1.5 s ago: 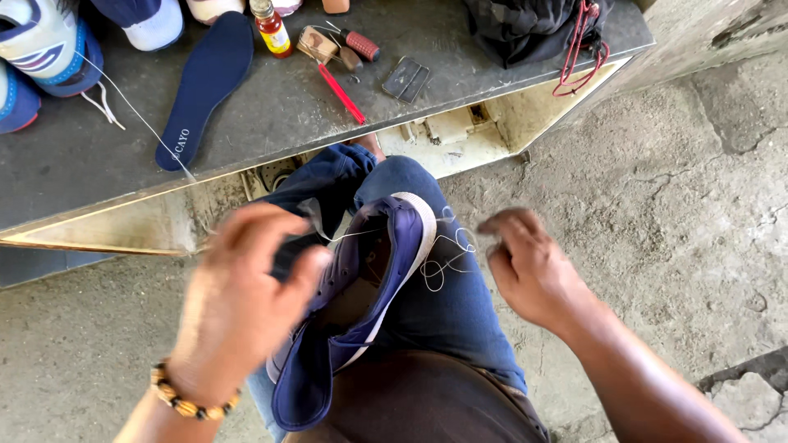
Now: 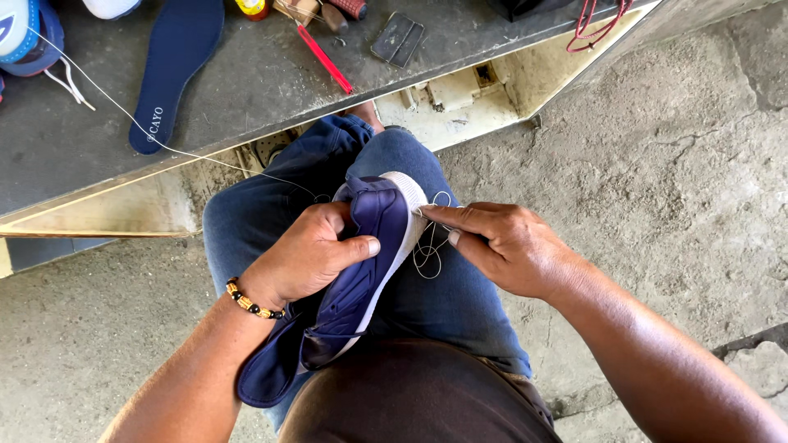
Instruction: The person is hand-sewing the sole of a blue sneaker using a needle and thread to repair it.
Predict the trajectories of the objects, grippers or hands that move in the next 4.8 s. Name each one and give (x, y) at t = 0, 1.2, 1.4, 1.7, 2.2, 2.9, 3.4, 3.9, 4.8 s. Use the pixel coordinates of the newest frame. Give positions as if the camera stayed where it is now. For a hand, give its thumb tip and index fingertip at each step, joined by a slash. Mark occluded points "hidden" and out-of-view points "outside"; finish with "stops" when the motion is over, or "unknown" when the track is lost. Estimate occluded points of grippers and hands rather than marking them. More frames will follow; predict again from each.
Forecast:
navy blue sneaker with white sole: (359, 281) (339, 289) (336, 286) (333, 287) (365, 272) (369, 273) (345, 283) (356, 272) (366, 281)
stitching awl needle: (438, 221) (436, 220) (444, 218) (441, 219) (426, 207) (486, 260) (457, 232) (440, 212) (464, 221)
white sewing thread: (265, 175) (250, 185) (315, 230) (291, 244) (272, 198) (283, 217) (281, 219) (234, 261) (240, 255)
left hand: (381, 243)/(394, 224) (354, 245)/(345, 193) (309, 257)/(311, 229) (264, 252)/(275, 261) (364, 229)/(365, 230) (355, 235)/(355, 226) (178, 228)/(187, 212) (392, 257)/(355, 245) (388, 247)/(391, 223)
right hand: (454, 235)/(424, 210) (429, 232)/(425, 210) (434, 228)/(429, 206) (431, 229)/(424, 206) (419, 221)/(426, 204) (491, 228)/(471, 244) (440, 248)/(444, 236) (427, 223)/(456, 240) (474, 238)/(457, 223)

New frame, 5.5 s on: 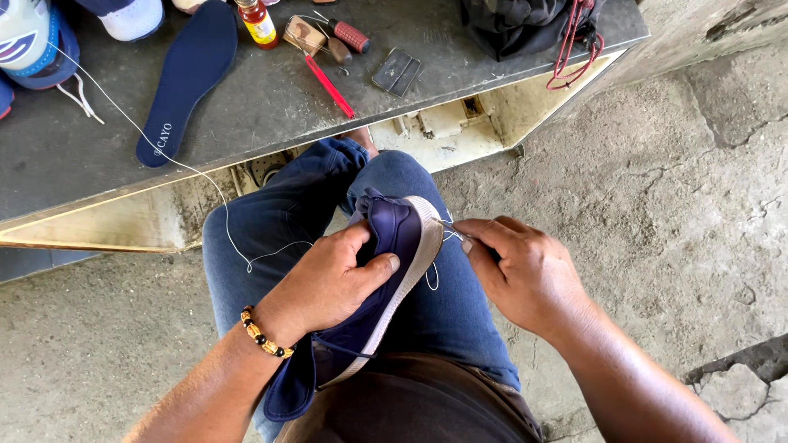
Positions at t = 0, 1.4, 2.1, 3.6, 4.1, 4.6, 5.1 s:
navy blue sneaker with white sole: (369, 295) (356, 286) (341, 287) (351, 276) (358, 275) (353, 266) (353, 268)
stitching awl needle: (458, 233) (604, 230) (451, 215) (424, 203) (428, 228) (416, 220) (416, 220)
white sewing thread: (250, 265) (470, 205) (324, 234) (332, 283) (276, 187) stops
left hand: (388, 262)/(394, 246) (377, 240)/(354, 254) (303, 250)/(298, 253) (311, 309)/(277, 338) (373, 248)/(366, 242) (358, 247)/(371, 239) (356, 249)/(369, 244)
right hand: (467, 240)/(456, 228) (611, 246)/(570, 226) (435, 232)/(425, 185) (390, 230)/(432, 232) (432, 248)/(423, 219) (429, 234)/(406, 211) (433, 235)/(407, 212)

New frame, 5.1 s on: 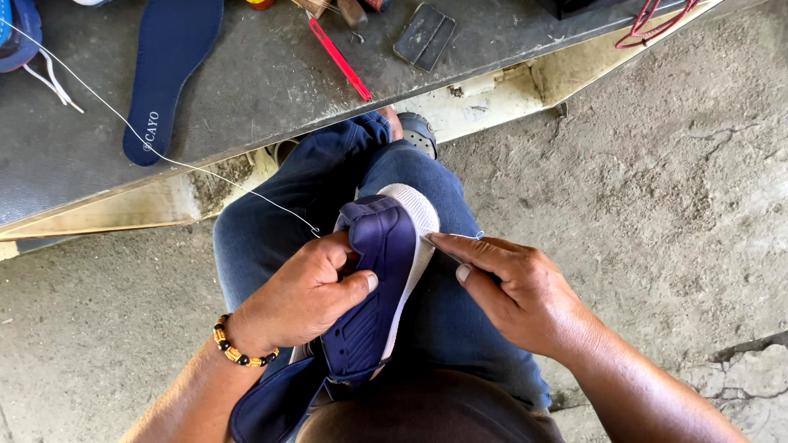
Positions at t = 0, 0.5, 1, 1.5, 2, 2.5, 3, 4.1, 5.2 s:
navy blue sneaker with white sole: (369, 295) (371, 296) (378, 290) (355, 349) (372, 334) (366, 350) (356, 347) (377, 343) (360, 337)
stitching awl needle: (443, 250) (432, 243) (439, 243) (457, 281) (459, 273) (451, 275) (451, 274) (466, 278) (464, 267)
white sewing thread: (277, 206) (277, 206) (287, 223) (299, 259) (272, 219) (248, 290) (301, 308) (292, 259) (282, 269)
left hand: (373, 277)/(387, 268) (381, 278)/(396, 274) (383, 288)/(362, 263) (273, 277)/(271, 265) (373, 287)/(372, 274) (343, 336)/(339, 326) (238, 337)/(243, 346) (381, 295)/(382, 290) (190, 275)/(197, 255)
right hand: (464, 269)/(433, 239) (465, 259)/(427, 238) (454, 252)/(440, 240) (462, 292)/(462, 282) (457, 281)/(449, 266) (466, 285)/(458, 265) (465, 282)/(453, 263) (445, 284)/(482, 276) (425, 295)/(459, 281)

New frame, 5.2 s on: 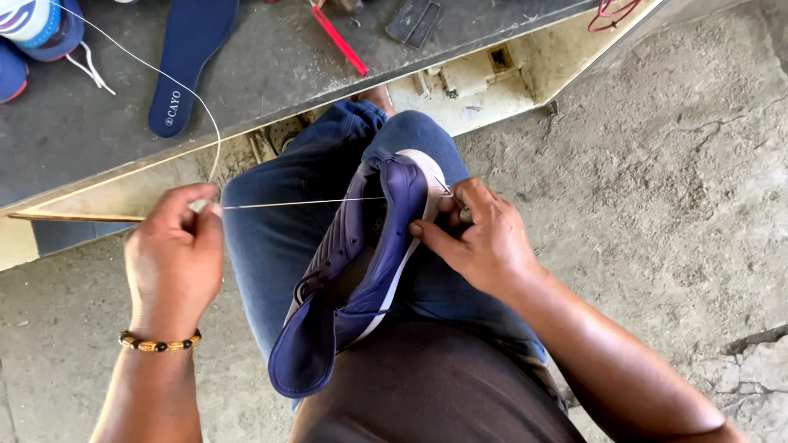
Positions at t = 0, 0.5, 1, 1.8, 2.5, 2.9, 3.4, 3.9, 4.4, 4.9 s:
navy blue sneaker with white sole: (359, 261) (367, 262) (379, 258) (380, 259) (380, 260) (379, 262) (382, 258) (382, 256) (382, 257) (372, 263)
stitching awl needle: (453, 199) (459, 204) (456, 213) (453, 212) (469, 224) (468, 206) (459, 191) (467, 199) (477, 203) (479, 224)
white sewing thread: (289, 203) (247, 227) (247, 227) (247, 227) (249, 227) (249, 229) (253, 226) (253, 225) (259, 213) (261, 218)
left hand: (208, 208)/(214, 193) (365, 234)/(373, 200) (385, 234)/(369, 235) (384, 228)/(368, 231) (383, 230)/(369, 230) (383, 229)/(365, 231) (380, 221)/(364, 235) (380, 221)/(364, 235) (378, 222)/(368, 235) (348, 208)/(340, 232)
right hand: (418, 227)/(449, 214) (469, 214)/(457, 202) (463, 224)/(451, 219) (461, 221)/(450, 208) (471, 219)/(458, 215) (469, 216)/(463, 207) (473, 201)/(466, 192) (468, 207)/(460, 198) (476, 202)/(467, 203) (490, 234)/(480, 226)

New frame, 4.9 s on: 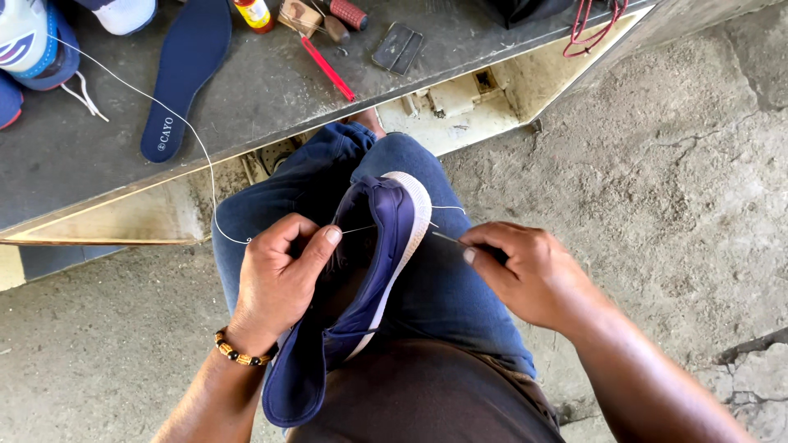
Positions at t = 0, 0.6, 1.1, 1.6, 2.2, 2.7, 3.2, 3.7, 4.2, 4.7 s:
navy blue sneaker with white sole: (357, 283) (352, 284) (352, 284) (352, 284) (362, 284) (368, 279) (369, 282) (352, 286) (367, 271) (353, 291)
stitching awl needle: (461, 244) (455, 236) (450, 210) (445, 230) (453, 221) (460, 213) (444, 204) (439, 203) (492, 254) (484, 270)
white sewing thread: (250, 241) (342, 231) (343, 230) (344, 237) (464, 212) (314, 203) (312, 208) (323, 264) (299, 232) (265, 186)
left hand: (333, 231)/(326, 254) (322, 228)/(315, 251) (330, 229)/(322, 246) (318, 234)/(300, 262) (362, 260)/(358, 251) (390, 258)/(368, 260) (395, 254)/(365, 261) (301, 279)/(256, 317) (401, 284)/(369, 241) (363, 258)/(376, 250)
right hand: (472, 253)/(462, 245) (458, 241)/(449, 234) (458, 217)/(451, 211) (452, 234)/(444, 232) (755, 199)/(719, 191) (449, 227)/(446, 239) (418, 240)/(452, 219) (409, 236)/(450, 233) (490, 268)/(483, 239) (494, 286)/(464, 268)

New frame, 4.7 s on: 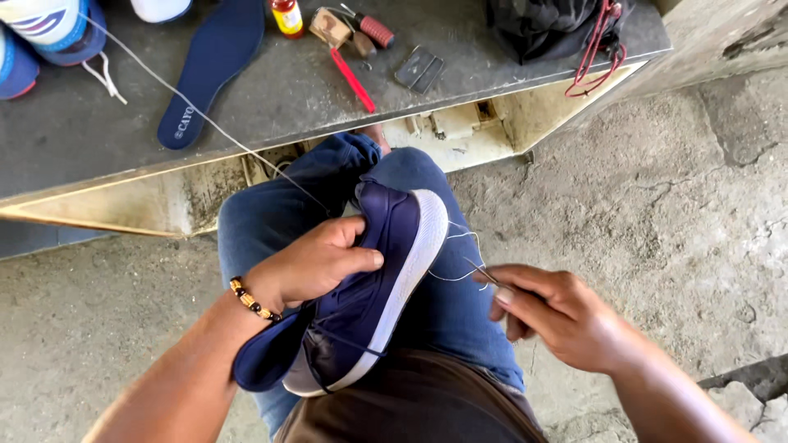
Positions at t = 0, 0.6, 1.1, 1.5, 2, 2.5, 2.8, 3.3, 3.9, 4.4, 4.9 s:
stitching awl needle: (495, 282) (462, 248) (460, 248) (449, 246) (442, 249) (444, 233) (443, 240) (442, 245) (458, 265) (472, 253) (461, 246)
white sewing thread: (289, 180) (289, 180) (289, 180) (289, 180) (289, 180) (291, 176) (373, 225) (312, 210) (319, 206) (351, 258) (335, 245)
left hand: (382, 261)/(395, 254) (396, 255)/(415, 238) (396, 256)/(414, 243) (405, 264)/(429, 242) (408, 270)/(423, 246) (371, 235)/(364, 247) (363, 231)/(363, 226) (391, 245)/(385, 254) (388, 244)/(397, 217) (323, 272)/(325, 239) (299, 255)/(301, 246)
right hand: (505, 297)/(476, 279) (476, 263)/(448, 234) (481, 260)/(447, 235) (478, 266)/(447, 238) (458, 262)/(445, 256) (441, 239)/(440, 231) (446, 245)/(448, 237) (438, 254)/(445, 237) (440, 294)/(448, 279) (465, 251)/(456, 268) (474, 253)/(460, 242)

